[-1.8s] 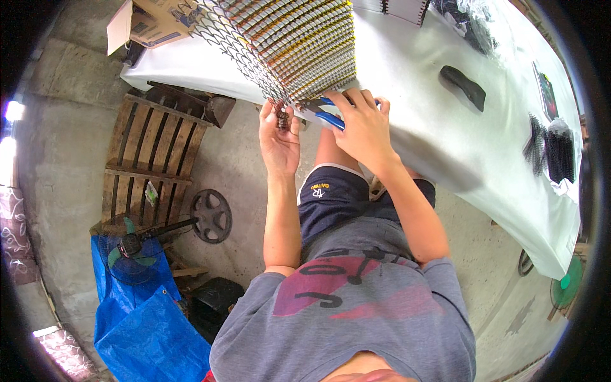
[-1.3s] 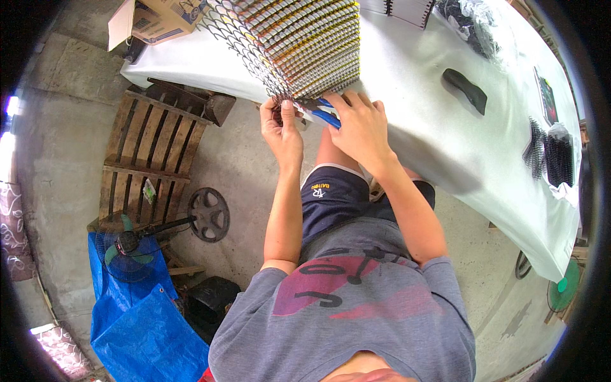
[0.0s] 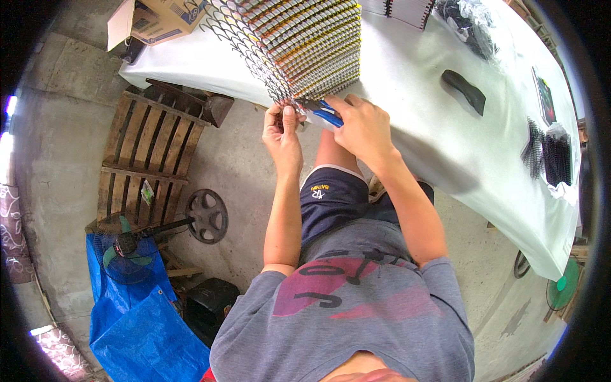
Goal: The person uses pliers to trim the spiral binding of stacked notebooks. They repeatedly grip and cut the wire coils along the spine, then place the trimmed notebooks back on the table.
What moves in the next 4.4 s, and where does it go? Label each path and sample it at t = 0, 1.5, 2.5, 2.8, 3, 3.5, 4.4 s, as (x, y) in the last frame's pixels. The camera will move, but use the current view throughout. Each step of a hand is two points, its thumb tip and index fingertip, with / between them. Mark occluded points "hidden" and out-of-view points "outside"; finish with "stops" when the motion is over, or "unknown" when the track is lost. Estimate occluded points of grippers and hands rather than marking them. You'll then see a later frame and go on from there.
bunch of black coil offcuts: (279, 118) (291, 123) (273, 115) stops
left hand: (287, 108)/(290, 102) (268, 111)/(288, 106) (286, 100)/(282, 94) (284, 104)/(279, 97) (285, 105)/(280, 98) (274, 108)/(270, 100) (280, 102)/(278, 93)
right hand: (338, 121)/(329, 100) (342, 123)/(331, 96) (337, 120)/(328, 98) (341, 114)/(332, 86) (337, 114)/(328, 87) (347, 113)/(337, 86) (339, 115)/(328, 91)

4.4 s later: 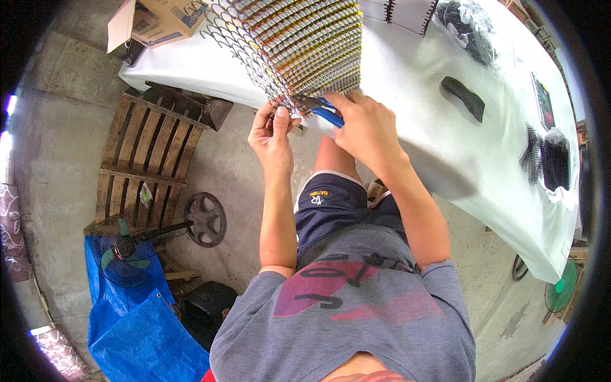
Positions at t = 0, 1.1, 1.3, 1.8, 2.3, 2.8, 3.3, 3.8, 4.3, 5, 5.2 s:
blue-handled cutting pliers: (321, 107) (487, 159) (489, 165) (502, 166) (331, 105) (324, 107) (325, 102) (319, 103) (318, 98) (324, 97) (326, 91)
bunch of black coil offcuts: (270, 123) (488, 41) hidden hidden hidden hidden hidden hidden hidden hidden hidden
left hand: (281, 109)/(279, 100) (488, 19)/(487, 25) (495, 7)/(481, 18) (433, 182)/(437, 178) (295, 96)/(279, 86) (282, 97)/(279, 91) (281, 102)/(279, 99) (279, 99)/(275, 94) (282, 99)/(275, 90) (258, 115)/(267, 107) (244, 115)/(259, 106)
right hand: (339, 122)/(329, 98) (480, 171)/(498, 156) (483, 178)/(502, 163) (492, 174)/(509, 157) (349, 125)/(343, 87) (341, 119)/(334, 93) (341, 120)/(337, 83) (333, 117)/(327, 90) (336, 114)/(329, 80) (336, 113)/(333, 85) (337, 111)/(336, 74)

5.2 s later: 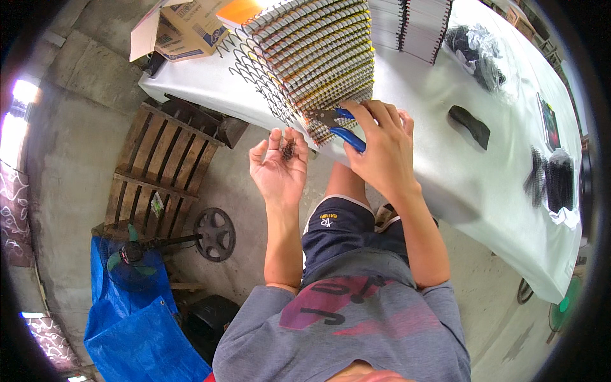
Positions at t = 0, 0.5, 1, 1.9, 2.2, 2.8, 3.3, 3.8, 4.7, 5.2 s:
blue-handled cutting pliers: (337, 122) (329, 124) (336, 125) (328, 124) (337, 118) (325, 115) (333, 113) (327, 113) (329, 105) (323, 106)
bunch of black coil offcuts: (287, 150) (279, 127) (278, 127) (272, 132) (280, 144) (265, 130) (268, 132) (268, 134) (268, 130) (263, 123)
left hand: (260, 141)/(275, 133) (284, 113)/(289, 122) (286, 115)/(285, 118) (277, 121)/(282, 124) (262, 126)/(276, 117) (272, 109)/(279, 107) (278, 110)/(279, 107) (281, 113)/(280, 111) (244, 113)/(261, 100) (270, 98)/(277, 93)
right hand: (347, 141)/(347, 106) (345, 143)/(339, 111) (348, 142)/(345, 110) (344, 139)/(338, 114) (347, 136)/(345, 101) (341, 134)/(338, 101) (345, 130)/(342, 95) (342, 131)/(340, 95) (343, 126)/(340, 85) (334, 125)/(335, 92)

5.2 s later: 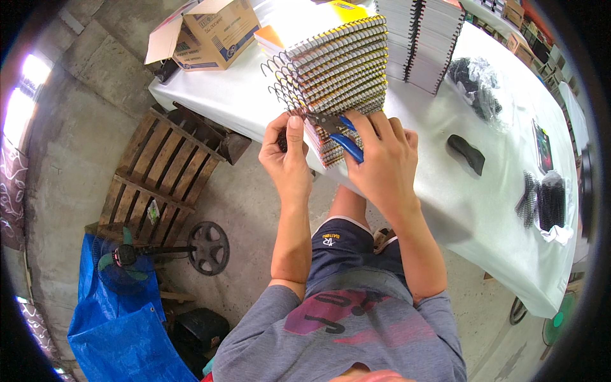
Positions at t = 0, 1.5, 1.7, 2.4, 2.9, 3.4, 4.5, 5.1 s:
blue-handled cutting pliers: (338, 130) (347, 125) (349, 126) (339, 118) (350, 117) (341, 114) (435, 170) (486, 208)
bunch of black coil offcuts: (283, 140) (281, 151) (288, 152) (279, 136) (279, 137) (278, 138) (340, 194) (490, 106)
left hand: (293, 118)/(297, 114) (280, 135)/(288, 125) (274, 136)/(285, 128) (294, 110)/(296, 104) (294, 113)/(291, 102) (295, 115)/(292, 103) (334, 170)/(343, 161) (484, 85)/(494, 92)
right hand: (346, 149)/(351, 118) (357, 143)/(356, 116) (359, 145)/(358, 111) (354, 139)/(353, 105) (366, 134)/(360, 97) (359, 133)/(353, 97) (423, 169)/(426, 146) (480, 218)/(494, 205)

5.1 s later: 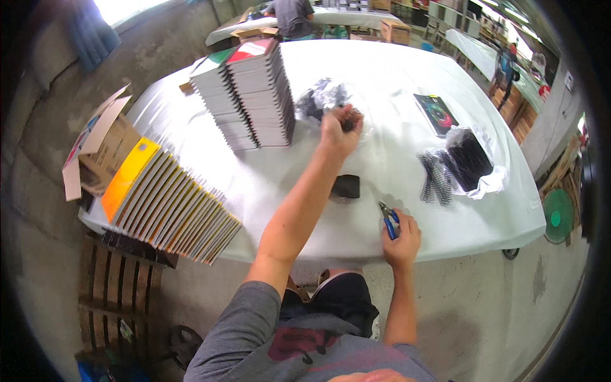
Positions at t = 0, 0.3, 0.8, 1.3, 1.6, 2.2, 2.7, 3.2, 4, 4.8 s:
blue-handled cutting pliers: (389, 218) (389, 219) (393, 213) (202, 223) (186, 221) (183, 224) (179, 219) (178, 221) (171, 215) (172, 211)
small bunch of black coil offcuts: hidden hidden hidden hidden hidden hidden (144, 249) (142, 251) (129, 241) hidden
left hand: (332, 106)/(348, 105) (320, 68)/(327, 82) (189, 337)/(175, 312) (142, 243)/(129, 226) (145, 230)/(137, 219) (140, 232)/(138, 221) (143, 234)/(143, 223) (141, 237)/(142, 226) (123, 232)/(141, 230) (131, 226)/(139, 224)
right hand: (387, 231)/(395, 211) (389, 234)/(398, 213) (393, 226)/(399, 206) (222, 237)/(191, 209) (204, 234)/(177, 206) (197, 232)/(178, 210) (197, 228)/(175, 201) (194, 229)/(178, 208) (190, 225)/(168, 197) (189, 223)/(166, 198)

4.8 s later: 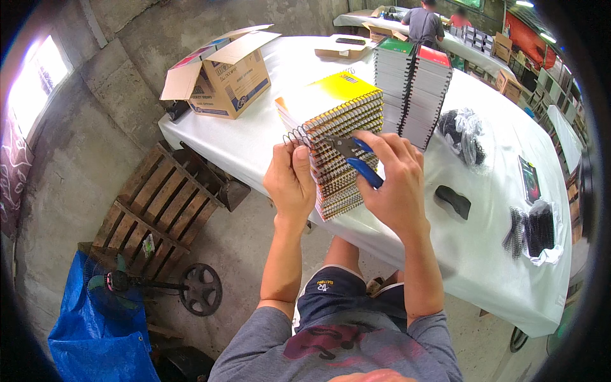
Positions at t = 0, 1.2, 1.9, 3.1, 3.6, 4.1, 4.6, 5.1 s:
blue-handled cutting pliers: (354, 154) (378, 165) (478, 254) (357, 144) (351, 146) (358, 146) (471, 221) (468, 253)
left hand: (299, 146)/(298, 149) (296, 181)/(307, 174) (477, 122)/(477, 130) (327, 141)/(316, 116) (323, 143)/(317, 117) (320, 141)/(320, 115) (375, 201)/(371, 168) (496, 151)/(494, 126)
right hand: (362, 173)/(360, 138) (380, 181)/(381, 141) (472, 267)/(488, 252) (369, 168)/(361, 126) (362, 169)/(359, 132) (367, 165)/(362, 132) (466, 229)/(476, 211) (464, 263)/(479, 247)

